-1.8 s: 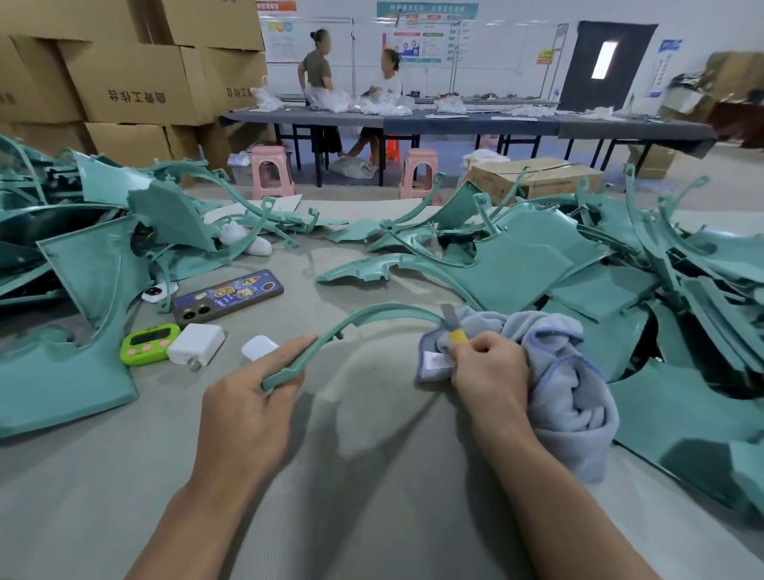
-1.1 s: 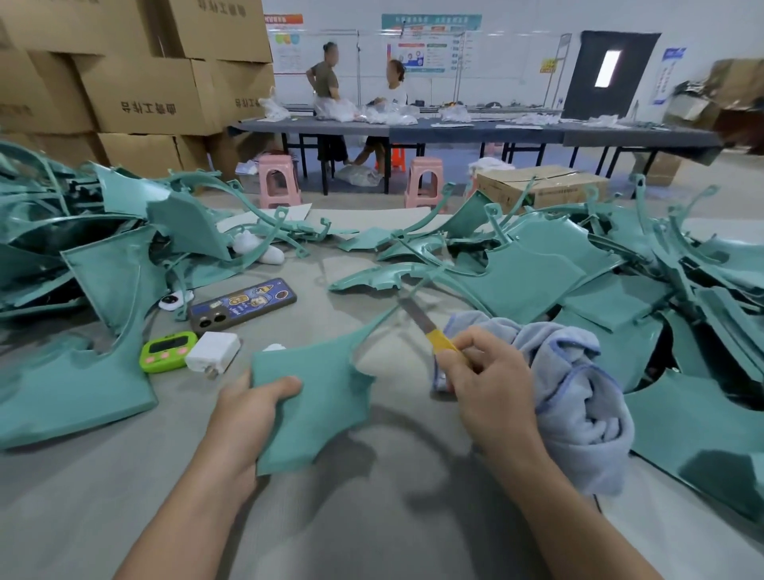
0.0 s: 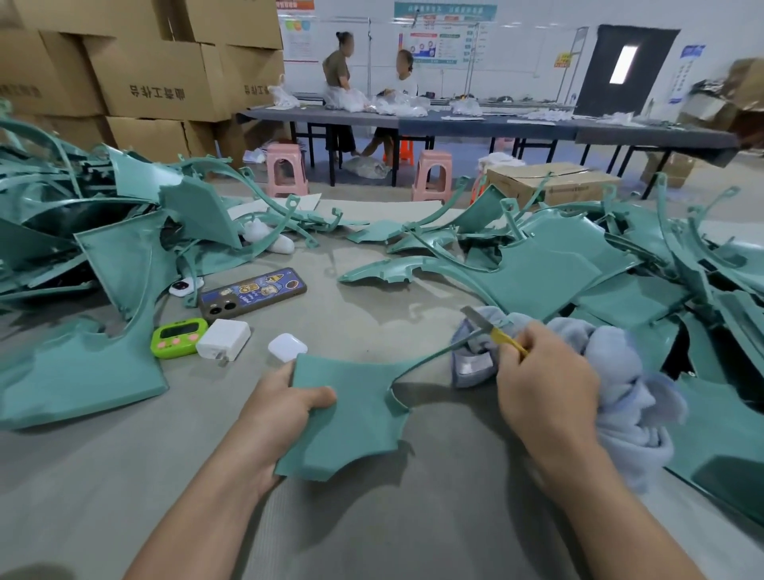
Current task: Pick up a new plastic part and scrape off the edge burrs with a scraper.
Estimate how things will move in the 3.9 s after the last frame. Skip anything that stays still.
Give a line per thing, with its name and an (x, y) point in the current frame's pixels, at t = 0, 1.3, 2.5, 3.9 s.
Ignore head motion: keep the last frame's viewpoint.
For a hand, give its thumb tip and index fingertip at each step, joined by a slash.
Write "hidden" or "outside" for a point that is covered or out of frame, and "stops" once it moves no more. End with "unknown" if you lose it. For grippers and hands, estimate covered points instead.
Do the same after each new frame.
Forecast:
teal plastic part with long curved arm: (344, 413) (342, 412) (339, 391) (323, 386)
yellow-handled scraper: (499, 336) (431, 385) (430, 365) (413, 379)
left hand: (331, 398)/(336, 378) (331, 393)/(342, 373) (325, 374)/(333, 354) (310, 372)/(317, 362)
right hand: (512, 340)/(525, 360) (438, 394)/(452, 403) (434, 382)/(449, 396) (416, 394)/(431, 412)

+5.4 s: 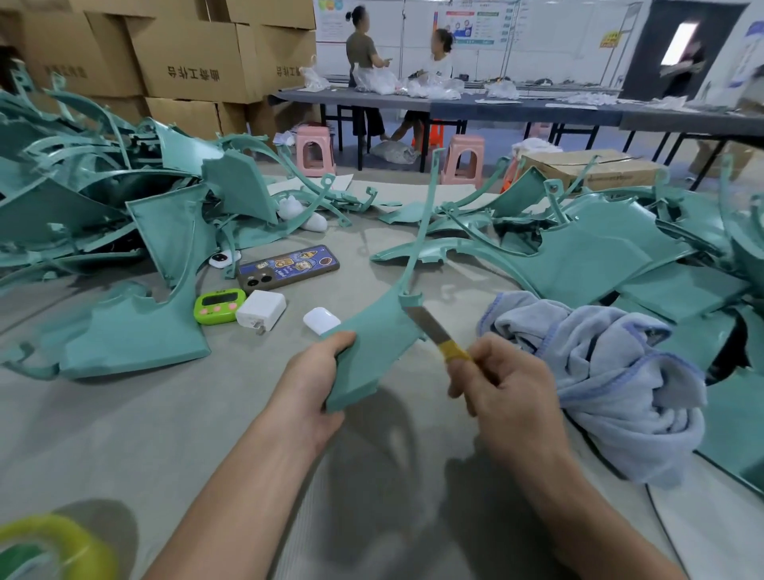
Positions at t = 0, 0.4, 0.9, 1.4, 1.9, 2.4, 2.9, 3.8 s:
teal plastic part with long curved arm: (374, 344) (377, 339) (385, 337) (395, 328) (443, 413) (383, 325) (388, 323) (400, 322)
yellow-handled scraper: (448, 347) (448, 340) (405, 385) (458, 335) (459, 351) (418, 369) (415, 367) (420, 356)
left hand: (357, 336)/(367, 339) (362, 340)/(364, 347) (367, 337)/(368, 343) (369, 326)/(377, 315) (416, 362)/(424, 353) (345, 328)/(346, 320) (361, 334)/(358, 324) (370, 341)/(373, 333)
right hand: (449, 360)/(459, 383) (448, 353)/(462, 376) (415, 395)/(434, 408) (451, 354)/(437, 357) (453, 369)/(446, 374) (427, 385)/(433, 405) (424, 373)/(439, 389) (428, 359)/(436, 375)

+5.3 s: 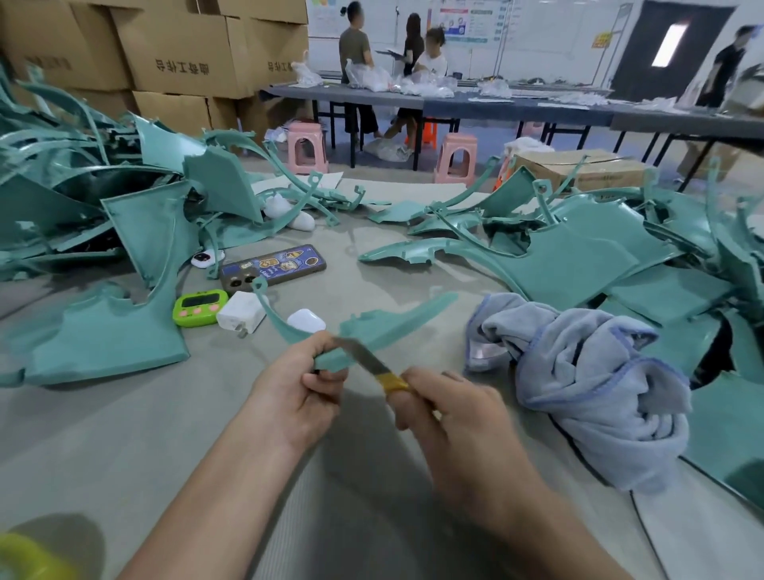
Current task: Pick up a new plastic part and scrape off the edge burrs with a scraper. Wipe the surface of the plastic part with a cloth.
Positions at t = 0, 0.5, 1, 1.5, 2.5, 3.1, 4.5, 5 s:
teal plastic part with long curved arm: (382, 328) (393, 364) (401, 389) (395, 404) (424, 480) (413, 391) (418, 332) (378, 314)
yellow-handled scraper: (388, 380) (481, 332) (457, 352) (480, 356) (459, 371) hidden (469, 391) (469, 391)
light blue cloth: (591, 383) (591, 383) (591, 383) (591, 383) (591, 383) (591, 383) (600, 379) (547, 372)
left hand: (351, 346)/(339, 342) (355, 349)/(364, 346) (376, 354)/(377, 338) (366, 345)/(374, 346) (278, 294)/(283, 295) (335, 315)/(353, 317) (412, 342)/(405, 336) (362, 345)/(348, 316)
right hand: (395, 392)/(412, 412) (466, 346)/(451, 352) (441, 372)/(424, 362) (460, 359)/(473, 334) (428, 423)/(415, 437) (445, 368)/(429, 372) (522, 359)/(514, 334) (502, 333)/(515, 311)

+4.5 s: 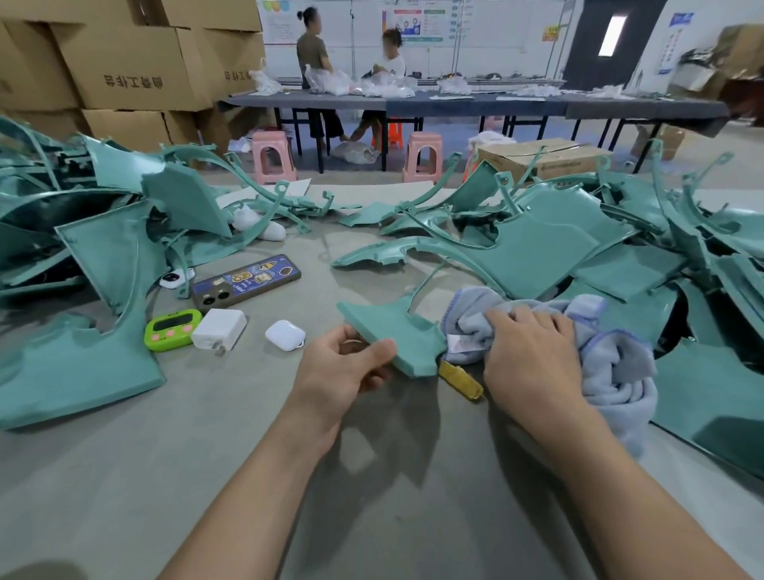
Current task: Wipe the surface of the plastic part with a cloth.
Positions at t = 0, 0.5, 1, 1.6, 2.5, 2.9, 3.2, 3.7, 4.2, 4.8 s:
teal plastic part with long curved arm: (396, 332) (355, 319) (365, 332) (352, 340) (379, 352) (361, 362) (355, 336) (354, 353) (413, 322) (315, 312)
light blue cloth: (573, 359) (521, 359) (519, 391) (516, 399) (468, 327) (488, 397) (505, 407) (540, 405) (523, 417) (492, 373)
left hand: (391, 343)/(385, 338) (342, 351)/(325, 323) (382, 346)/(390, 352) (359, 339)/(365, 363) (377, 362)/(350, 378) (373, 358)/(363, 381) (347, 327)/(342, 378) (301, 310)/(324, 345) (435, 378)/(449, 364) (333, 327)/(319, 301)
right hand: (500, 347)/(490, 324) (476, 325)/(486, 302) (392, 371)/(382, 336) (376, 365)/(365, 361) (459, 256)/(468, 271) (392, 334)/(406, 359) (379, 407)/(355, 393) (424, 374)/(426, 378) (449, 335)/(438, 340) (482, 317)/(484, 317)

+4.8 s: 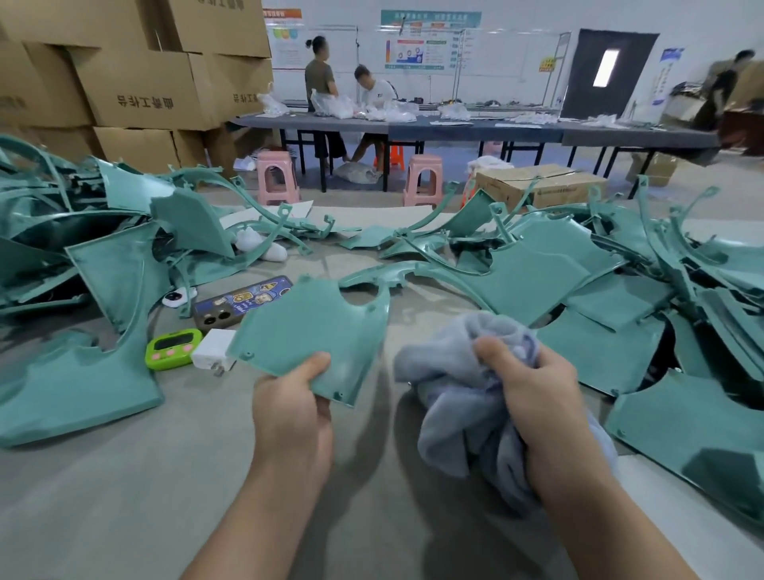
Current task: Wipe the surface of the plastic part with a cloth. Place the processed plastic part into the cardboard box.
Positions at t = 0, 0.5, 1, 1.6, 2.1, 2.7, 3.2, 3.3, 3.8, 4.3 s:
teal plastic part with long curved arm: (313, 337) (340, 348) (370, 359) (354, 365) (327, 371) (377, 356) (414, 387) (412, 395) (526, 456) hidden
light blue cloth: (483, 401) (494, 399) (522, 402) (517, 410) (514, 389) (525, 400) (553, 407) stops
right hand: (474, 346)/(476, 346) (396, 417)/(356, 364) (429, 366)/(410, 326) (456, 363)/(455, 360) (508, 335)/(506, 340) (380, 375)/(365, 368) (430, 378)/(419, 374) (423, 375)/(415, 383) (551, 425)/(537, 409) unknown

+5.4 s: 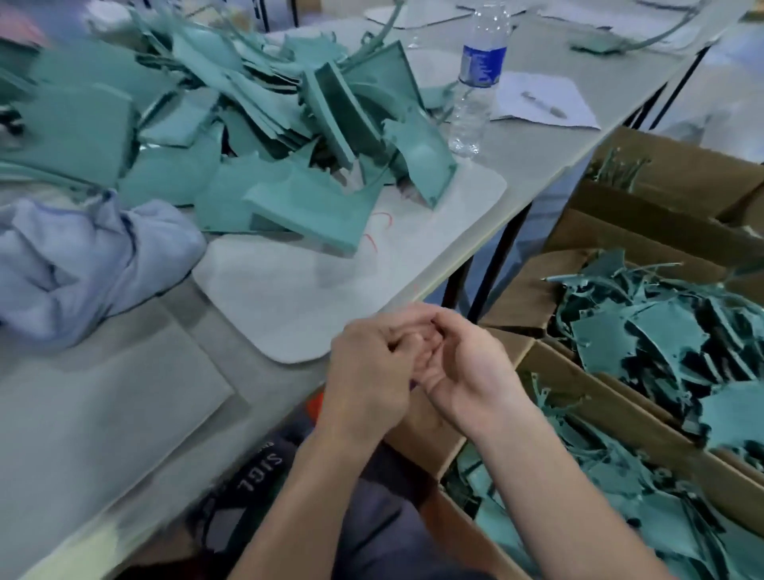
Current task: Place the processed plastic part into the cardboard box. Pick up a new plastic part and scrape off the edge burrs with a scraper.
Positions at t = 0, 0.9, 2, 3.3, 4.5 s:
light blue cloth: (84, 263) (27, 284) (11, 266) (71, 226) (103, 207)
left hand: (416, 339)/(451, 309) outside outside outside outside
right hand: (423, 311)/(403, 314) outside outside (14, 266)/(14, 278) (54, 239)/(65, 263)

